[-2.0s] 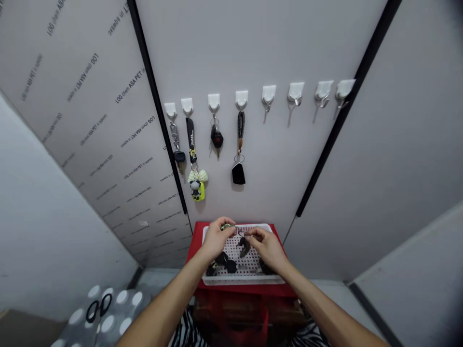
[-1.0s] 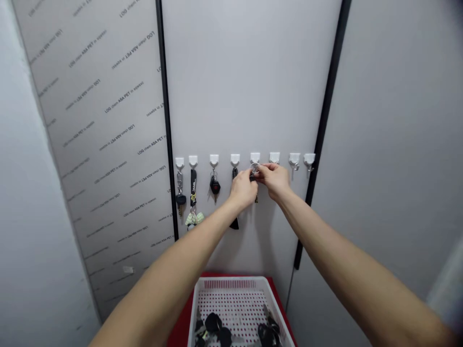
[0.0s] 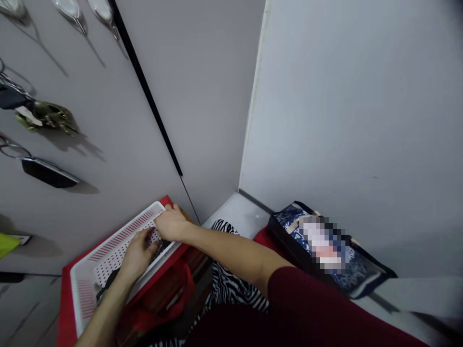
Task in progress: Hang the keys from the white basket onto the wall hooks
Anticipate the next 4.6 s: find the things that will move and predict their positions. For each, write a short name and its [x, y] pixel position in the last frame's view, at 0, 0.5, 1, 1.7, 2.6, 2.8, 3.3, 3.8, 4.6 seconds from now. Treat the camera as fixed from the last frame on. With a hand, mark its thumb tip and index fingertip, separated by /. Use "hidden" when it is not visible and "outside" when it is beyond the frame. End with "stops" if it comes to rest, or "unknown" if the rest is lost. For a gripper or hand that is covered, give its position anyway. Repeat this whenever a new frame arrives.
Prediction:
bunch of small black-headed keys: hidden hidden [165, 237] [157, 231] [133, 218] [98, 162] [30, 43] [53, 69] [53, 69]
left hand: [157, 240]/[155, 228] [163, 247]/[161, 237] [170, 242]/[166, 241] [151, 235]/[146, 236] [123, 231]/[126, 219] [79, 178]/[80, 165] outside [114, 221]/[117, 199] [112, 270]/[121, 267]
right hand: [158, 230]/[159, 227] [161, 243]/[161, 233] [163, 232]/[157, 225] [158, 238]/[160, 229] [120, 213]/[122, 218] [77, 146]/[82, 153] [2, 3]/[14, 20] [117, 165]/[109, 160] [144, 240]/[144, 239]

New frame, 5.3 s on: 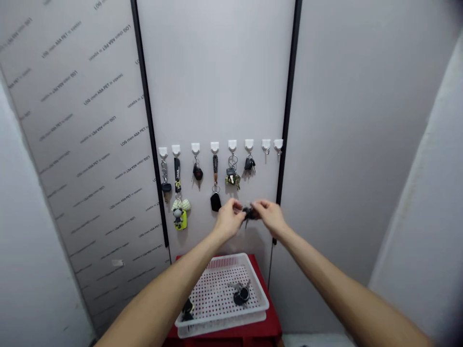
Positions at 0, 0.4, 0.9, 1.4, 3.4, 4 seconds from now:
bunch of large black-headed keys: [250, 213] [271, 160] [266, 167] stops
black keys with silver ring: [241, 295] [241, 295] [241, 295] [237, 297] [277, 165] [277, 165]
left hand: [243, 215]/[244, 209] [268, 172]/[270, 159] [247, 227]/[250, 215] [230, 301]/[234, 289] [245, 200]/[245, 187] [186, 202]/[168, 175]
right hand: [252, 204]/[251, 210] [273, 150]/[271, 154] [270, 183]/[268, 177] [246, 298]/[242, 290] [288, 172]/[285, 175] [205, 202]/[212, 168]

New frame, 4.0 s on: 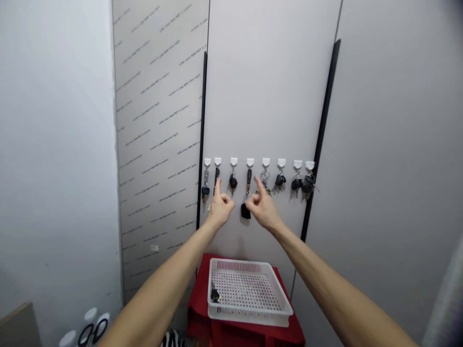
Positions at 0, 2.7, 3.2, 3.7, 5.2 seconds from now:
black key with metal clip: [205, 187] [224, 213] [222, 293] [232, 287] hidden
green charm keychain with black strap: [216, 193] [217, 217] [228, 272] [223, 280] [249, 229]
round black key with red mark: [233, 182] [233, 182] [235, 167] [237, 251] [238, 252]
black car fob with braided strap: [246, 208] [242, 207] [249, 188] [255, 264] [269, 266]
bunch of small black-headed keys: [281, 180] [281, 180] [281, 180] [281, 180] [270, 192]
left hand: [232, 203]/[220, 181] [225, 198]/[226, 200] [226, 260]/[227, 260] [223, 263]/[225, 261] [266, 186]/[266, 184]
right hand: [249, 204]/[255, 179] [234, 177]/[236, 178] [237, 159]/[237, 162] [238, 243]/[240, 247] [273, 180]/[271, 184]

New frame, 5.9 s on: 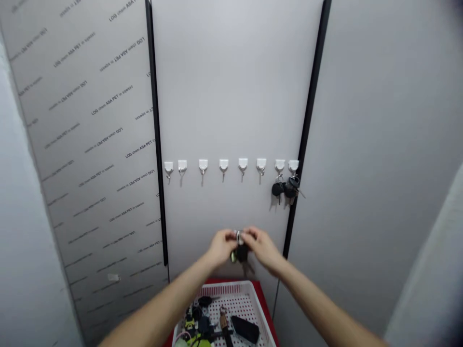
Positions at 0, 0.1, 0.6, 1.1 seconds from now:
bunch of brass keys: [237, 254] [233, 288] [230, 314] [230, 314]
bunch of small black-headed keys: [245, 254] [239, 288] [239, 326] [239, 326]
bunch of large black-headed keys: [278, 190] [278, 190] [281, 189] [298, 161]
left hand: [237, 246]/[242, 243] [231, 279]/[235, 277] [215, 326]/[225, 313] [216, 332]/[226, 320]
right hand: [240, 236]/[241, 241] [234, 271]/[235, 274] [277, 193]/[288, 181] [292, 166]/[293, 162]

